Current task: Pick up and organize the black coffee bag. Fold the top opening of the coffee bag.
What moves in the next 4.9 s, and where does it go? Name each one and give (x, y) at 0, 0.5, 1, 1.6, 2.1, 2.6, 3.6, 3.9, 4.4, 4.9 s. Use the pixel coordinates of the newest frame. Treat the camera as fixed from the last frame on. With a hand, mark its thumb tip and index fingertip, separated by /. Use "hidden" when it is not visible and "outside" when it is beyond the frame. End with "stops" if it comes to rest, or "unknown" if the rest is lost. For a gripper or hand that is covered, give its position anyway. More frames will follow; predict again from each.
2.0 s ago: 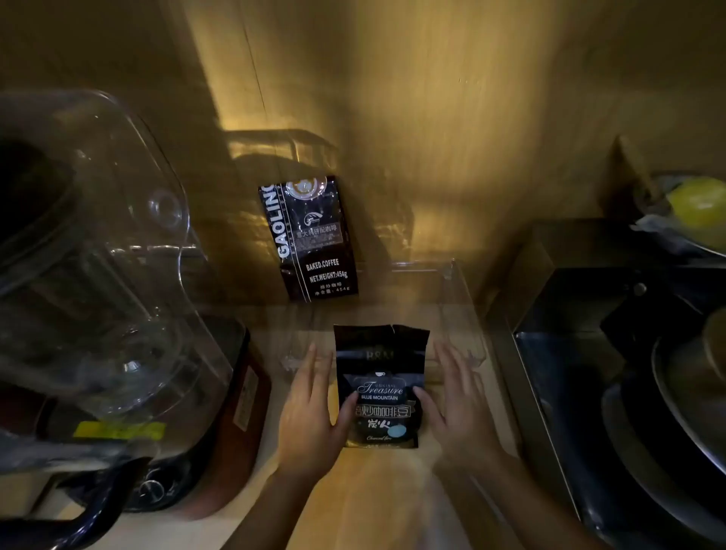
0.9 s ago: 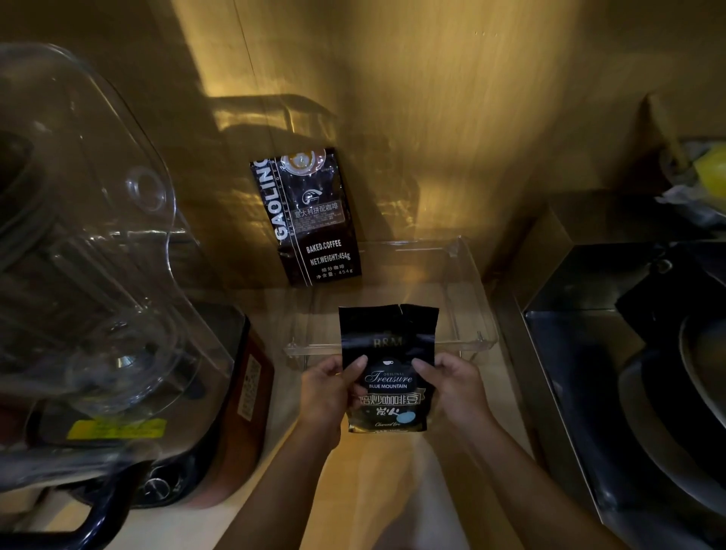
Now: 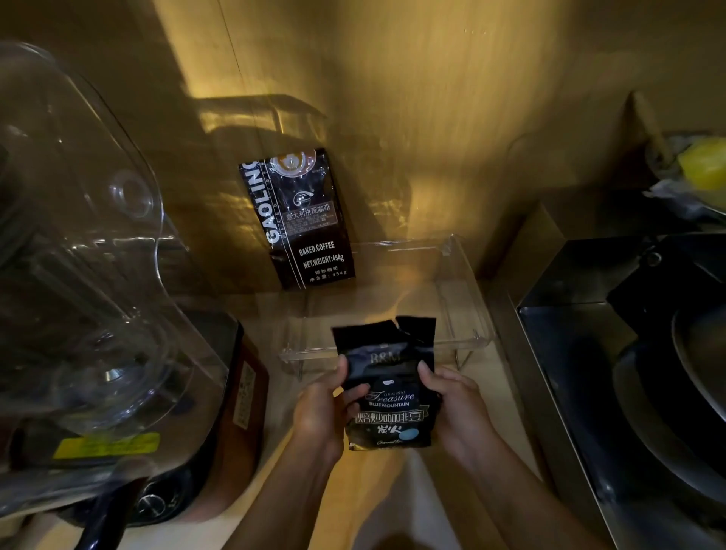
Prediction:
black Blue Mountain coffee bag: (387, 386) (389, 402) (390, 408) (385, 409) (390, 431) (388, 419) (391, 435) (394, 435) (401, 440) (406, 450)
left hand: (354, 361)/(363, 369) (343, 398)/(355, 383) (353, 396)/(373, 382) (344, 403)/(355, 379) (386, 413)/(377, 402) (372, 407)/(374, 390) (363, 397)/(360, 416) (362, 401)/(362, 415) (385, 411)/(382, 392) (389, 422)/(393, 421)
right hand: (412, 370)/(403, 371) (424, 391)/(419, 364) (421, 389)/(411, 384) (435, 427)/(405, 386) (394, 410)/(399, 397) (402, 398)/(401, 384) (430, 398)/(430, 419) (421, 428)/(417, 392) (417, 419)/(410, 407) (416, 411)/(413, 414)

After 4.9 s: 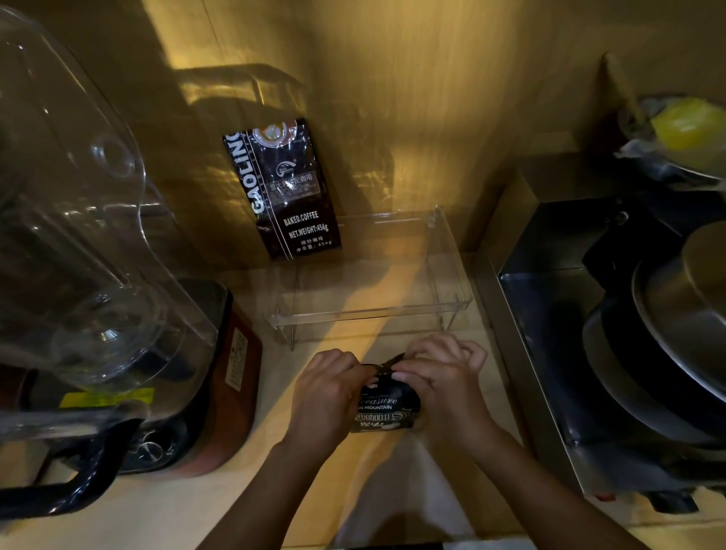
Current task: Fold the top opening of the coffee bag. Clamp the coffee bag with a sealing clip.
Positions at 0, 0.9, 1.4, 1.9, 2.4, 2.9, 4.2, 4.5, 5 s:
light blue sealing clip: hidden hidden (475, 428) (475, 428) (475, 428) (475, 428) (455, 384) (453, 374) (443, 363)
left hand: (368, 374)/(373, 376) (370, 369)/(373, 367) (375, 364)/(375, 358) (391, 355)/(370, 366) (362, 356)/(345, 368) (347, 358)/(323, 376) (367, 366)/(379, 359) (376, 354)/(381, 355) (375, 352)/(380, 352)
right hand: (394, 364)/(392, 369) (395, 348)/(411, 368) (402, 351)/(400, 357) (398, 350)/(401, 363) (408, 353)/(405, 360) (407, 353)/(411, 365) (465, 404)/(462, 389) (469, 397)/(469, 396) (456, 378)/(454, 371)

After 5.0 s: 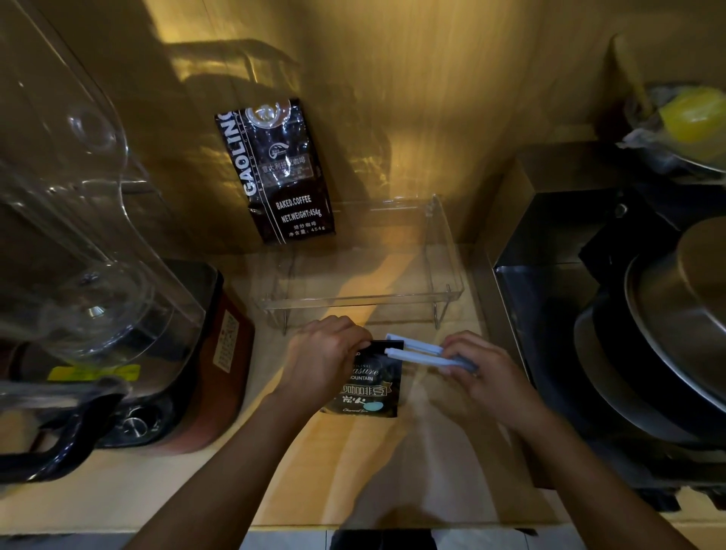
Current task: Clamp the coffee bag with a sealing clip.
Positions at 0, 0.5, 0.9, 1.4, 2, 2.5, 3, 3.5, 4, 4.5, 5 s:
light blue sealing clip: (429, 353) (423, 349) (418, 347) (403, 349) (411, 351) (401, 353) (389, 356) (380, 359) (375, 359) (352, 357) (360, 359)
left hand: (362, 339)/(367, 339) (358, 342)/(362, 343) (360, 340)/(362, 342) (363, 341)/(364, 344) (375, 348)/(369, 346) (366, 340)/(369, 346) (374, 356)/(375, 349) (373, 365)/(378, 359) (376, 355)/(378, 360) (377, 355)/(387, 353) (355, 350)/(359, 354)
right hand: (443, 369)/(441, 361) (438, 358)/(431, 343) (432, 354)/(427, 344) (419, 354)/(411, 342) (427, 357)/(428, 348) (410, 359)/(410, 349) (391, 364)/(398, 352) (389, 369)/(387, 350) (380, 367)/(378, 348) stops

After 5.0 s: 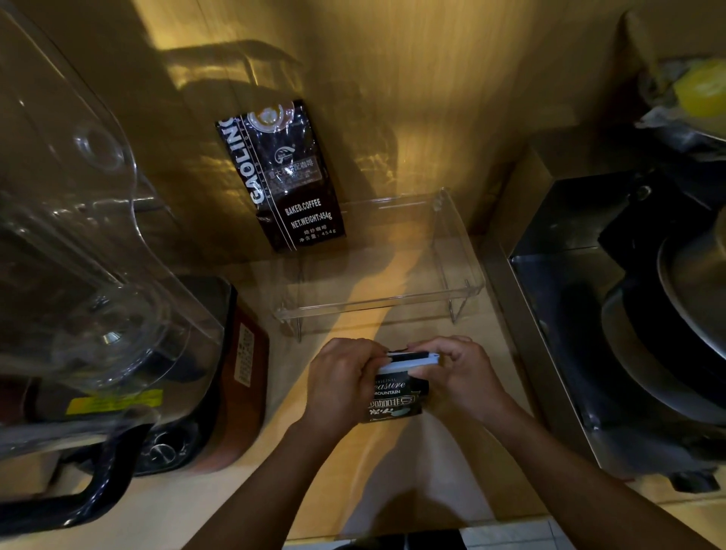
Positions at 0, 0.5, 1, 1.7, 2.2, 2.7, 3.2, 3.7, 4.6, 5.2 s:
light blue sealing clip: (390, 365) (387, 361) (381, 361) (378, 360) (378, 362) (391, 357) (389, 360) (384, 355) (387, 351) (395, 350)
left hand: (382, 355)/(386, 359) (372, 372)/(366, 351) (352, 378)/(346, 356) (345, 375)/(343, 361) (377, 362)/(373, 346) (392, 357)/(391, 346) (366, 370)/(370, 356) (363, 355)/(368, 337) (359, 369)/(364, 350) (366, 353)/(364, 346)
right hand: (410, 371)/(407, 349) (412, 367)/(410, 347) (412, 369)/(409, 353) (409, 372)/(406, 351) (406, 357)/(410, 355) (410, 352)/(411, 356) (399, 368)/(400, 352) (407, 368)/(402, 353) (402, 362)/(399, 340) (405, 360)/(404, 344)

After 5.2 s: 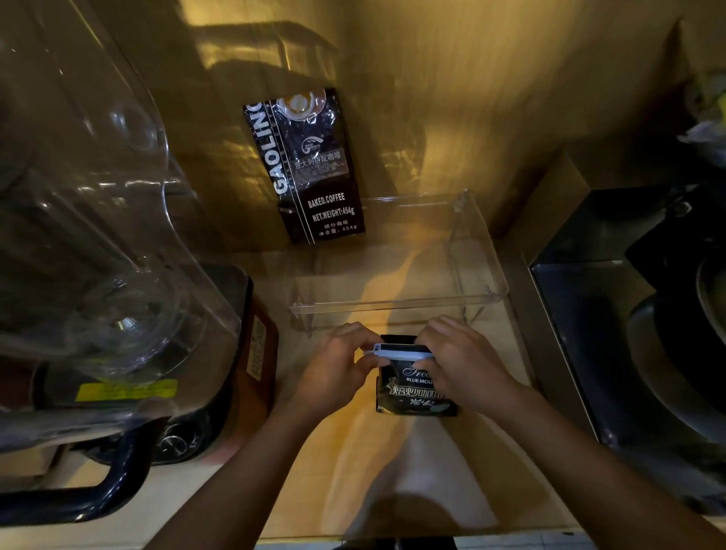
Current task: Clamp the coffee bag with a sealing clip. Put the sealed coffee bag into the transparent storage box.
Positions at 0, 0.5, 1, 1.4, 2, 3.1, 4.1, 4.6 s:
black Blue Mountain coffee bag: (411, 382) (404, 387) (402, 388) (398, 388) (399, 386) (426, 383) (450, 330) (445, 181)
light blue sealing clip: (413, 354) (425, 355) (425, 351) (428, 357) (430, 361) (430, 353) (455, 281) (455, 119)
left hand: (384, 355)/(382, 347) (381, 354)/(389, 339) (384, 349)/(387, 344) (380, 350)/(384, 344) (385, 352)/(387, 349) (404, 382)/(395, 342) (419, 360)/(404, 301) (415, 204)/(399, 157)
right hand: (422, 364)/(423, 348) (398, 358)/(401, 351) (411, 357)/(403, 350) (412, 369)/(404, 356) (405, 368)/(406, 358) (445, 382)/(454, 315) (476, 371)/(480, 307) (468, 220)/(474, 172)

